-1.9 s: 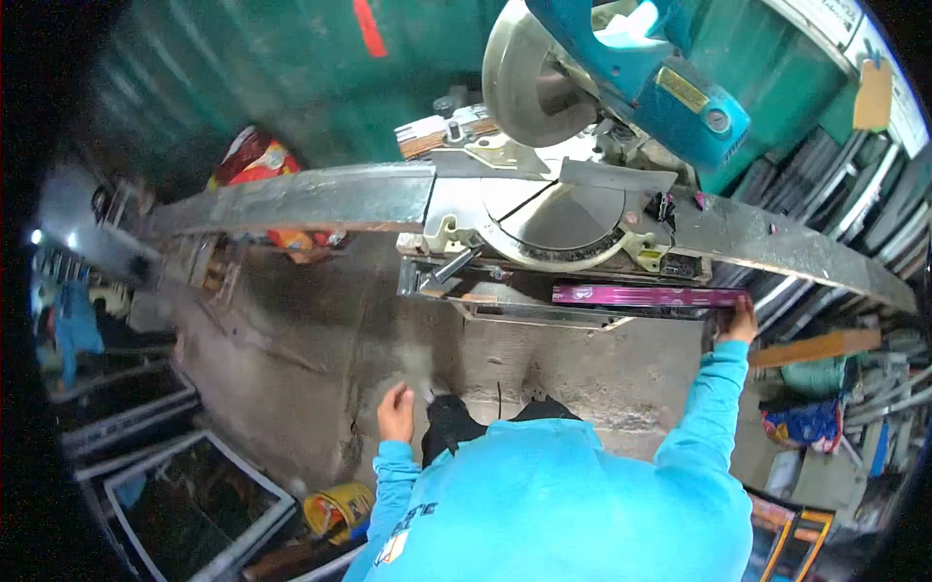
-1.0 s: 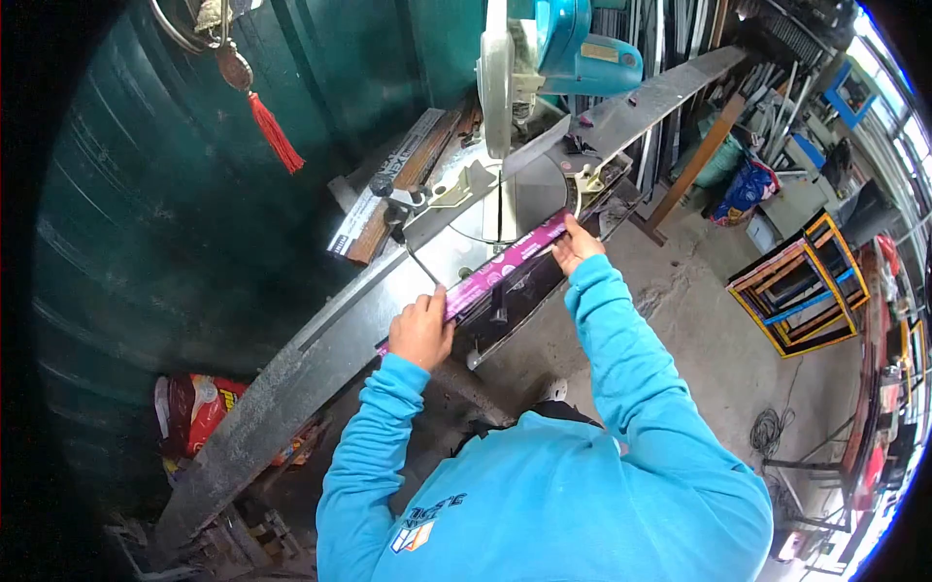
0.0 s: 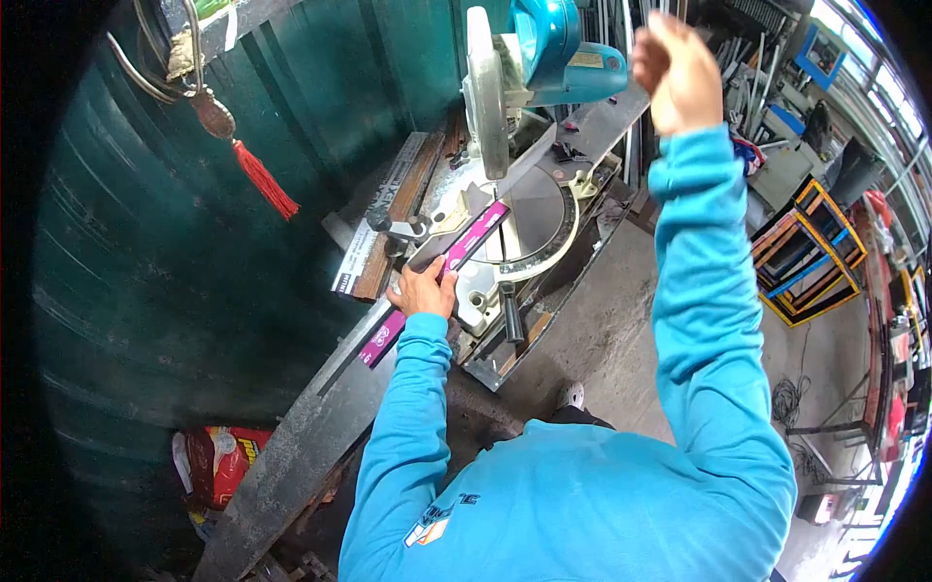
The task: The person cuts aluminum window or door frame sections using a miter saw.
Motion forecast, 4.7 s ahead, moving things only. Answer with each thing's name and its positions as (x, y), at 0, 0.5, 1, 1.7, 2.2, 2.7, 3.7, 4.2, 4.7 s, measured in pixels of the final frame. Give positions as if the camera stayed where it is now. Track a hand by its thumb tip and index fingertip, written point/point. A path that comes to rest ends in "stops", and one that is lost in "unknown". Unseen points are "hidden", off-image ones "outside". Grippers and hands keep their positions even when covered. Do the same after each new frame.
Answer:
short black aluminum profile with purple film: (440, 274) (435, 274) (434, 275) (429, 282) (428, 285) (428, 284) (441, 283) (446, 295) (453, 313)
teal miter saw: (532, 73) (516, 85) (537, 153) (538, 179) (536, 184) (535, 187) (496, 110) (498, 100) (500, 90)
left hand: (452, 277)/(440, 260) (452, 277)/(439, 258) (455, 275)/(441, 258) (453, 275)/(440, 259) (454, 275)/(439, 259) (453, 276)/(440, 260) (461, 301)/(444, 280) unknown
right hand: (656, 20)/(653, 22) outside (559, 69)/(526, 108) (562, 133)/(543, 159) (563, 145)/(544, 168) (565, 153)/(544, 177) (505, 11)/(507, 32) unknown

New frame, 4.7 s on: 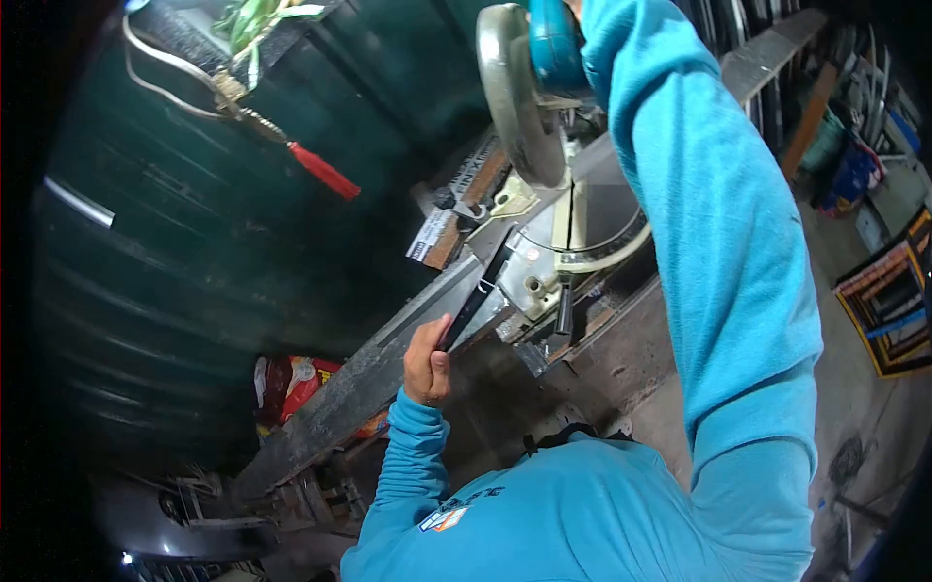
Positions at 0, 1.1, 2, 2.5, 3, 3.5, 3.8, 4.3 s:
short black aluminum profile with purple film: (473, 303) (430, 304) (493, 262) (499, 252) (501, 252) (494, 257) stops
teal miter saw: (546, 73) (566, 59) (574, 58) (572, 62) (564, 102) (585, 156) (585, 156) (587, 164)
left hand: (442, 352)/(447, 319) (405, 336)/(442, 313) (497, 267)/(494, 265) (512, 254)/(502, 242) stops
right hand: outside outside outside outside outside/(547, 31) (570, 94)/(573, 129) (574, 107)/(575, 139) (576, 121)/(576, 150)

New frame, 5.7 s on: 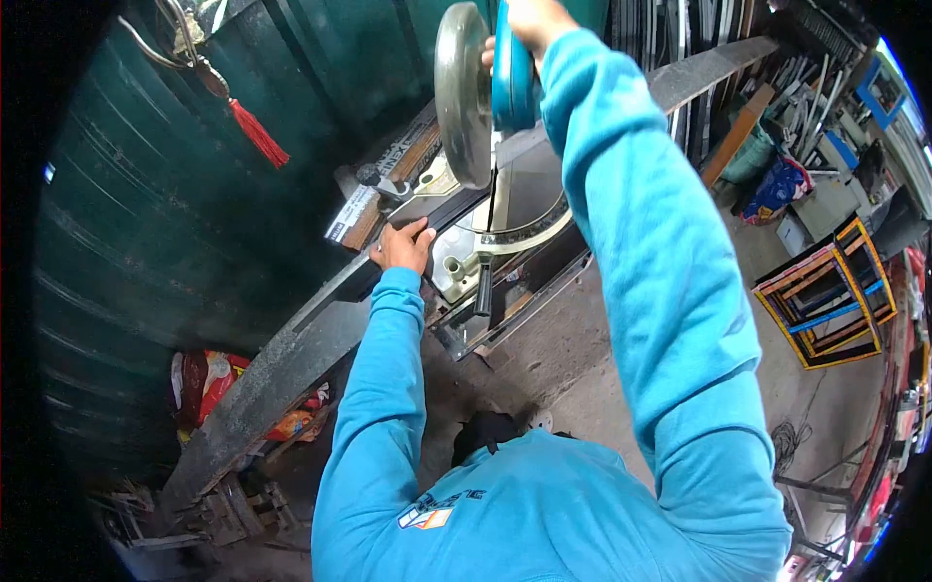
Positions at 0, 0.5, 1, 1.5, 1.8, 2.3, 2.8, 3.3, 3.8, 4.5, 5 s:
short black aluminum profile with purple film: (414, 239) (418, 265) (427, 306) (461, 325) (527, 317) (650, 259) (676, 143) (738, 467) (702, 496) (835, 504) (851, 529)
teal miter saw: (498, 84) (497, 70) (496, 57) (502, 50) (514, 43) (514, 43) (514, 43) hidden hidden hidden hidden

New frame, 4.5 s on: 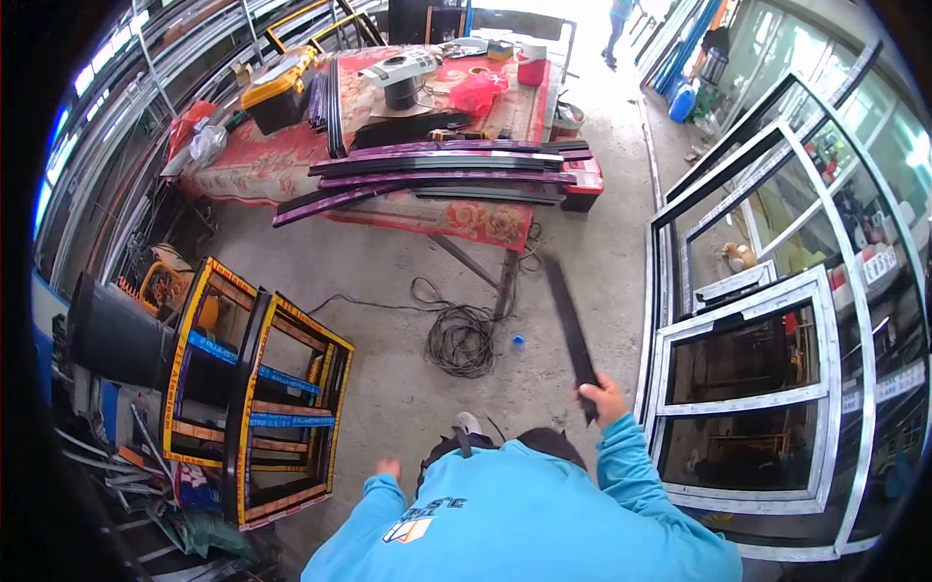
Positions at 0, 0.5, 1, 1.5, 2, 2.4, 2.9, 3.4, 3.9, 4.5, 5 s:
short black aluminum profile with purple film: (572, 339) (572, 181) (472, 134) (406, 127) (402, 117) stops
bundle of long black and purple profiles: (441, 167) (441, 167) (441, 167) (441, 167) (441, 167) (424, 174) (439, 185) (439, 182) (436, 178) (424, 133) (363, 214)
left hand: (399, 460)/(398, 464) (418, 376)/(417, 385) (459, 367)/(458, 380) (363, 256)/(358, 261) (413, 177)/(413, 173) (435, 190)/(436, 182) (440, 192)/(439, 185) (439, 172)/(437, 178) (428, 148)/(438, 160) (463, 144)/(449, 148) (439, 149)/(420, 151)
right hand: (583, 389)/(580, 377) (575, 204)/(573, 193) (507, 134)/(500, 128) (439, 110)/(438, 95) (483, 165)/(474, 141) (480, 170)/(468, 140) (481, 163)/(471, 146) (483, 163)/(470, 148) (483, 154)/(467, 138) (509, 128)/(496, 109) (499, 170)/(460, 144)

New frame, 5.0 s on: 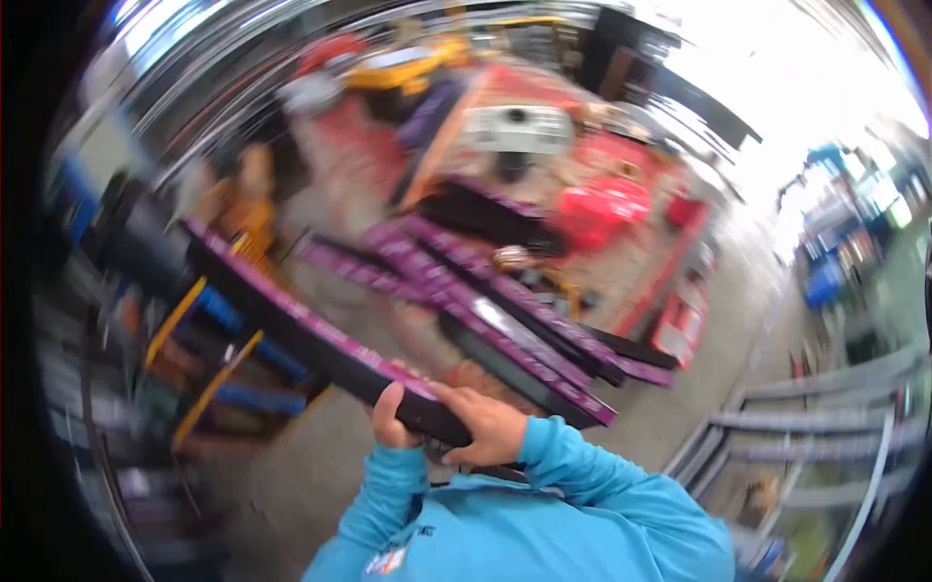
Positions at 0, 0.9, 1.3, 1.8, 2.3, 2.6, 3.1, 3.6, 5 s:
long black aluminum profile with purple film: hidden hidden hidden hidden outside outside outside outside (266, 571)
right hand: (452, 459)/(437, 385) outside unknown

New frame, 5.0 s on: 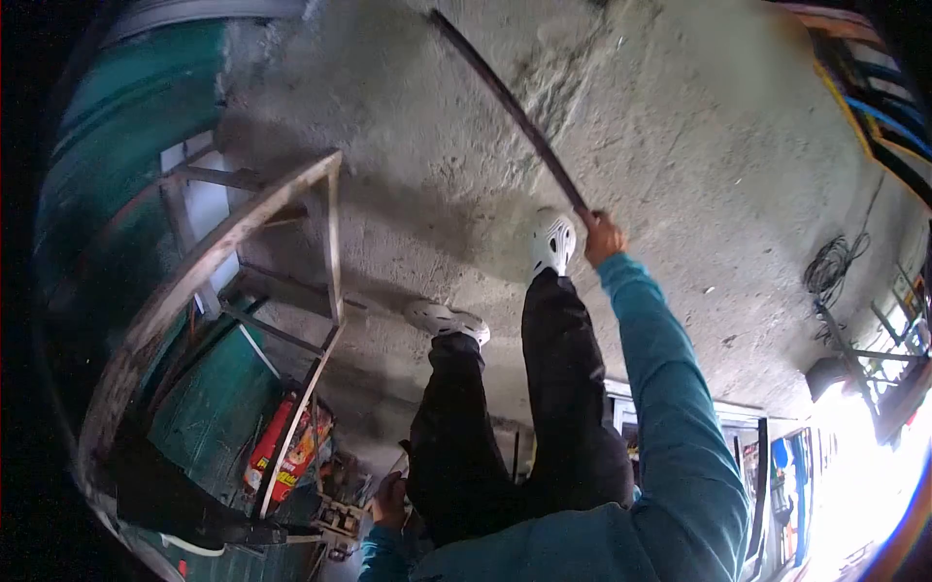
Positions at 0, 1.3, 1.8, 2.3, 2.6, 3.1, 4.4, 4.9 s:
long black aluminum profile with purple film: (517, 113) (236, 557) outside (236, 537) (237, 539) (228, 524) (215, 507) (215, 505)
left hand: (401, 483)/(398, 475) outside outside (242, 544)/(224, 540) (230, 549)/(216, 545) (211, 539)/(199, 530) stops
right hand: (593, 234)/(579, 207) (317, 575)/(304, 581) (280, 577)/(261, 578) outside outside unknown

